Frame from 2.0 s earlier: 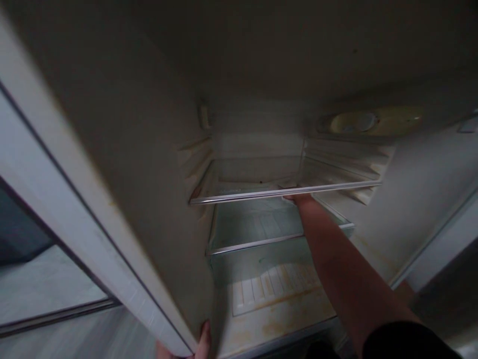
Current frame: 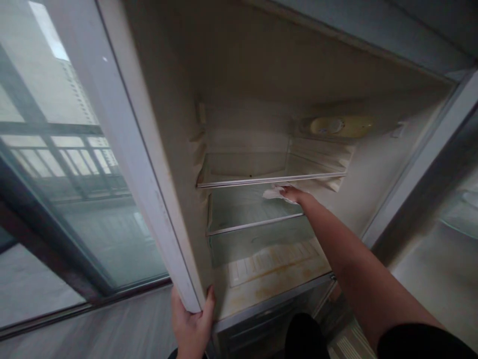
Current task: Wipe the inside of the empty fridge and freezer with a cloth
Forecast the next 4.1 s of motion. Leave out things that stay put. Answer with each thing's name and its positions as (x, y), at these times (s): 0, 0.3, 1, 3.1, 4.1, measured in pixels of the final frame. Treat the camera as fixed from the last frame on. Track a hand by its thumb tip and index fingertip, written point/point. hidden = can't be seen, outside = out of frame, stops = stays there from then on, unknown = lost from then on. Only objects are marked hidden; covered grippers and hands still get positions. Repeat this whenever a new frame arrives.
white cloth: hidden hidden hidden (326, 239) (241, 276)

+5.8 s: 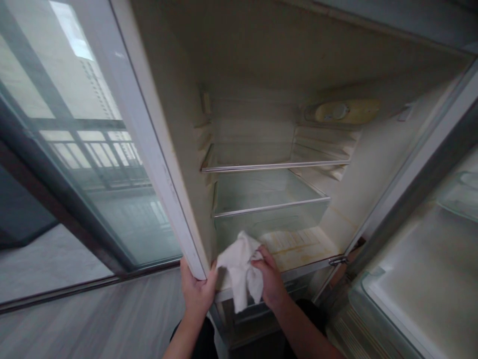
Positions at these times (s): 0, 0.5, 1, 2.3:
white cloth: (242, 267) (274, 242) hidden (292, 347)
clear plastic crisper drawer: (269, 217) (267, 216) hidden (274, 255)
left hand: (213, 263)/(199, 253) (214, 260)/(200, 254) (216, 270)/(180, 259) (277, 351)/(278, 299)
right hand: (250, 262)/(248, 249) (276, 224)/(275, 229) unknown

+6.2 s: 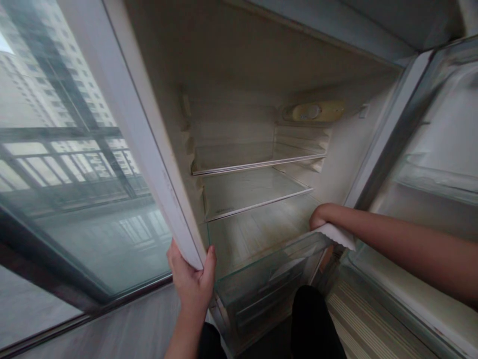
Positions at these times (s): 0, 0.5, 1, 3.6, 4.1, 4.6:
white cloth: hidden (255, 263) (233, 260) (280, 226) (255, 241) (268, 239)

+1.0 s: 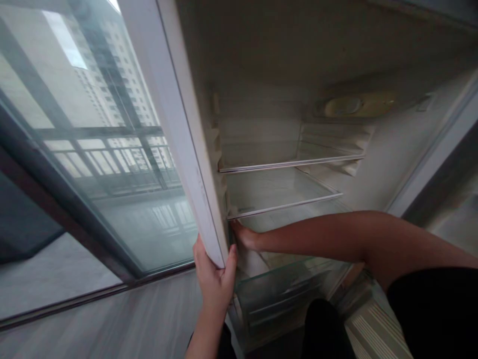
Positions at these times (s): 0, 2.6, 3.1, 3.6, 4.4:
white cloth: (251, 259) (300, 230) (273, 242) (287, 242) (318, 243)
right hand: (228, 221)/(220, 221) (288, 231)/(289, 213) (260, 247)/(250, 226) unknown

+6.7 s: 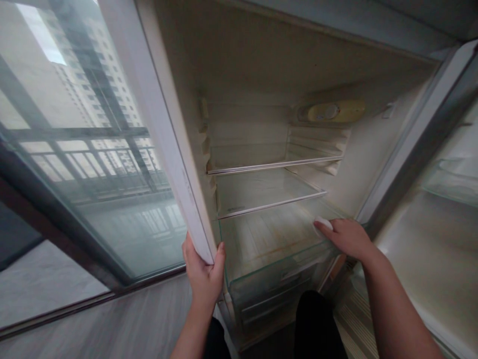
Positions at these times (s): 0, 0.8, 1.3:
white cloth: (326, 225) (339, 234) (227, 271)
right hand: (315, 222)/(331, 238) (307, 232)/(315, 238) (220, 284)/(233, 276)

